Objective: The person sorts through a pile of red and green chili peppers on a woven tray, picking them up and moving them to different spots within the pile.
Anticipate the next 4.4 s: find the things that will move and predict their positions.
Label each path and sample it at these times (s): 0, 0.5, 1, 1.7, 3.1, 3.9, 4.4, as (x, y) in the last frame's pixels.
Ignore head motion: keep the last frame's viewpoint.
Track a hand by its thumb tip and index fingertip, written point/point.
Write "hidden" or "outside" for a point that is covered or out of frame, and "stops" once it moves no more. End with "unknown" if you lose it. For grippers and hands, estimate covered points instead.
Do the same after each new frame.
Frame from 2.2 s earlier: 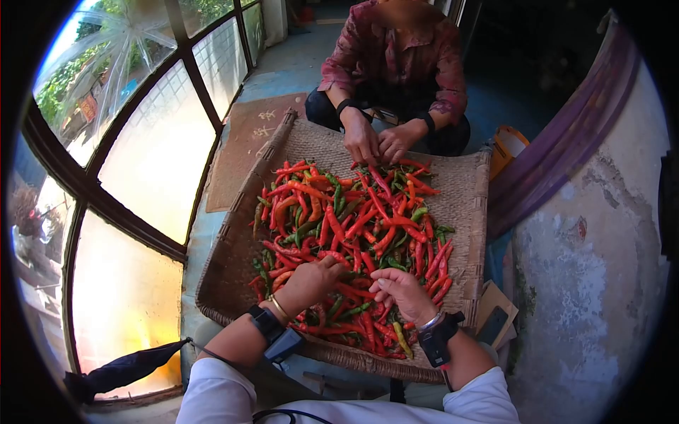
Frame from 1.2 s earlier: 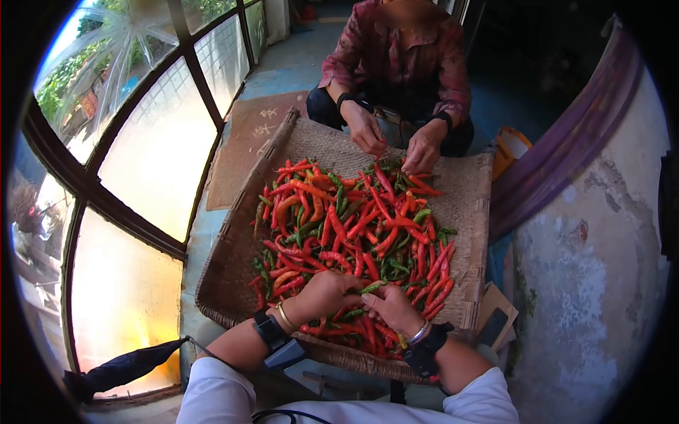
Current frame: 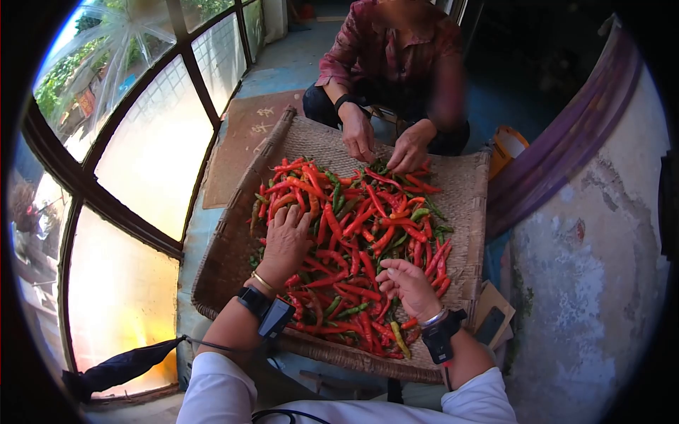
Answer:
left hand: (307, 239)/(309, 212) (308, 244)/(310, 237) (327, 271)/(337, 259) (366, 303)/(368, 273) (354, 282)/(358, 290) (308, 268)/(310, 254) (322, 288)/(330, 281)
right hand: (391, 270)/(383, 264) (383, 277)/(374, 273) (373, 285)/(370, 269) (361, 299)/(360, 289) (370, 283)/(362, 283) (397, 266)/(387, 261) (368, 289)/(362, 281)

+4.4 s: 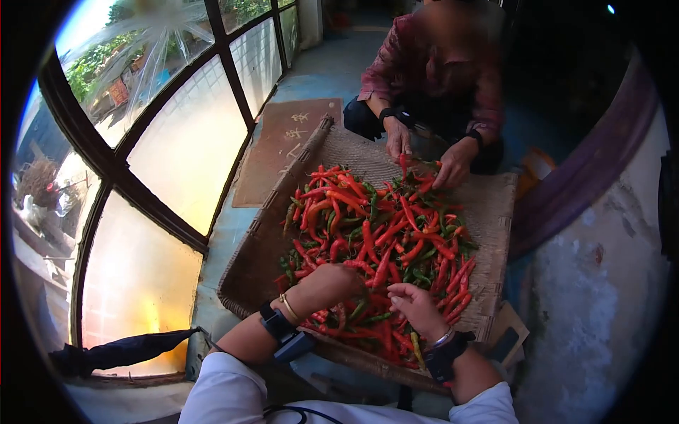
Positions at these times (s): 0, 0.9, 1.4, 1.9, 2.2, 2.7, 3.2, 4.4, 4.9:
light green chili pepper: hidden (392, 292) (433, 214) stops
left hand: (350, 293)/(359, 288) (379, 309)/(380, 292) (353, 306)/(362, 290) (339, 285)/(345, 276) (362, 288)/(366, 279) (383, 301)/(387, 293) (372, 278)/(374, 275) (385, 295)/(390, 282) (356, 310)/(358, 298)
right hand: (394, 298)/(389, 290) (412, 284)/(411, 280) (426, 275)/(419, 269) (406, 289)/(399, 286) (391, 301)/(387, 291) (374, 321)/(369, 311) (451, 261)/(445, 252) (436, 271)/(423, 274) (443, 265)/(430, 259)

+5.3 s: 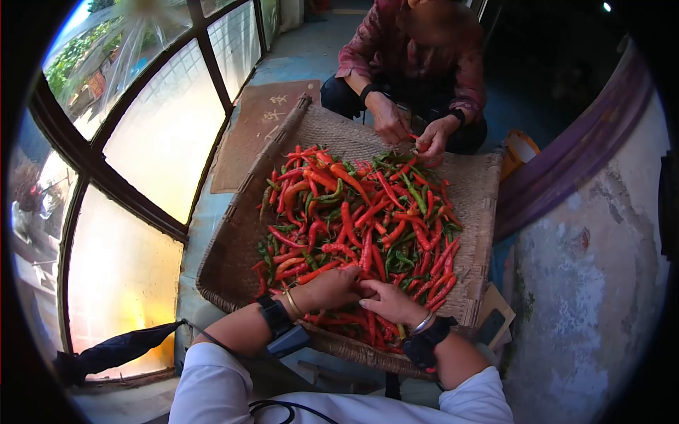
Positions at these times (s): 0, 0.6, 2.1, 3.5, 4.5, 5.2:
long red chili pepper: hidden hidden hidden (379, 265) (402, 249) hidden
left hand: (355, 295)/(358, 276) (352, 305)/(356, 295) (352, 267)/(354, 245) (357, 296)/(362, 283) (354, 292)/(350, 289) (345, 303)/(345, 295)
right hand: (362, 302)/(359, 285) (363, 294)/(360, 285) (378, 278)/(374, 270) (364, 291)/(367, 299) (436, 244)/(426, 240) (377, 301)/(378, 288)

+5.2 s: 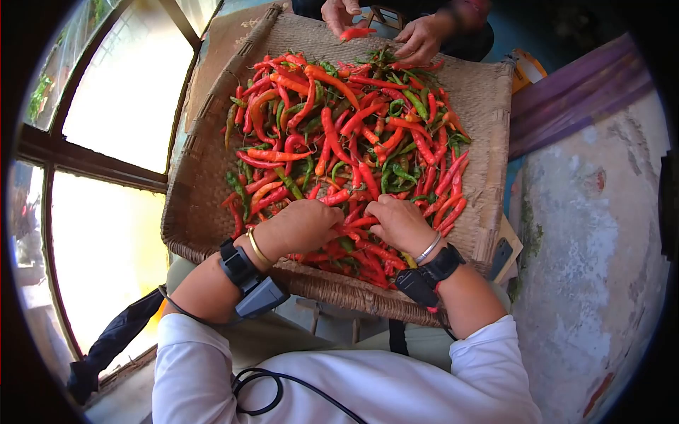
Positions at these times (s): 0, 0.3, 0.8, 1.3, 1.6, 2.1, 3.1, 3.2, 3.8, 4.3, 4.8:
thick red chili pepper: (362, 223) (364, 212) (424, 159) (413, 144) (413, 144) (413, 144) (413, 144) (413, 144) (413, 144) hidden hidden
tapered red chili pepper: hidden hidden hidden hidden hidden hidden hidden hidden (373, 184) (415, 145) (419, 146)
left hand: (334, 235)/(334, 225) (336, 216)/(336, 201) (338, 223)/(338, 210) (343, 220)/(359, 184) (349, 219)/(368, 191) (360, 211)/(363, 195) (310, 153)/(310, 134) (319, 158)/(320, 148) (365, 204)/(367, 192) (339, 183)/(338, 158) (349, 180)/(350, 171)
right hand: (374, 229)/(373, 213) (386, 222)/(389, 213) (425, 162)/(412, 161) (388, 184)/(383, 173) (371, 206)/(361, 181) (380, 204)/(375, 197) (409, 179)/(395, 173) (403, 182)/(389, 178) (365, 210)/(361, 213) (471, 146)/(458, 130) (380, 197)/(373, 188)

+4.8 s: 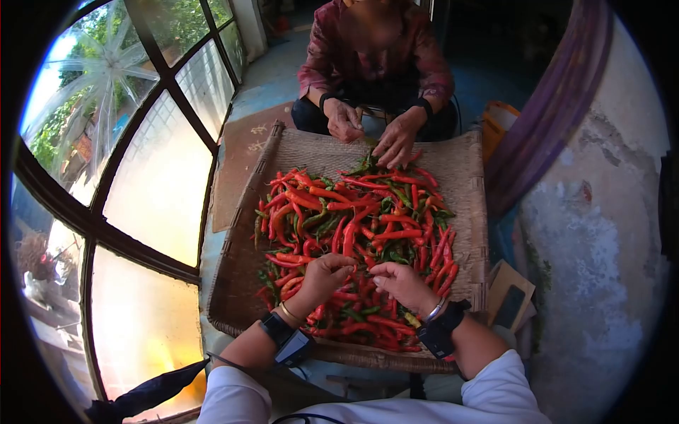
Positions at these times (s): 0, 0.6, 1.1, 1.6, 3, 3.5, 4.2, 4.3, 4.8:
long bright red chili pepper: hidden (370, 264) (421, 205) (400, 227) stops
left hand: (352, 269)/(352, 263) (362, 287)/(359, 279) (348, 297)/(353, 282) (331, 311)/(335, 289) (349, 286)/(347, 266) (301, 269)/(297, 251) (333, 282)/(338, 270) (331, 279)/(339, 266) (348, 285)/(349, 283)
right hand: (376, 278)/(371, 272) (368, 282)/(365, 282) (438, 226)/(422, 219) (391, 262)/(381, 262) (394, 257)/(389, 261) (401, 254)/(391, 252) (361, 297)/(354, 289) (360, 300)/(353, 289) (359, 301)/(351, 296)

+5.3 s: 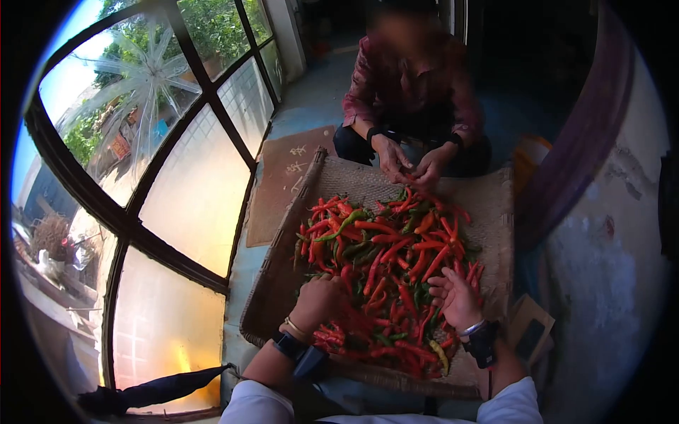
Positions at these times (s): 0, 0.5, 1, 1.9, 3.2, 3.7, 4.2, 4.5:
left hand: (342, 294)/(338, 285) (343, 298)/(337, 289) (343, 298)/(341, 291) (393, 328)/(393, 306) (400, 333)/(402, 325) (374, 306)/(371, 297) (380, 320)/(381, 312) (373, 302)/(371, 298)
right hand: (452, 272)/(443, 267) (417, 300)/(407, 299) (410, 305)/(401, 306) (398, 320)/(392, 317) (402, 312)/(396, 310) (427, 289)/(417, 282) (398, 318)/(399, 299) (399, 317)/(403, 310)

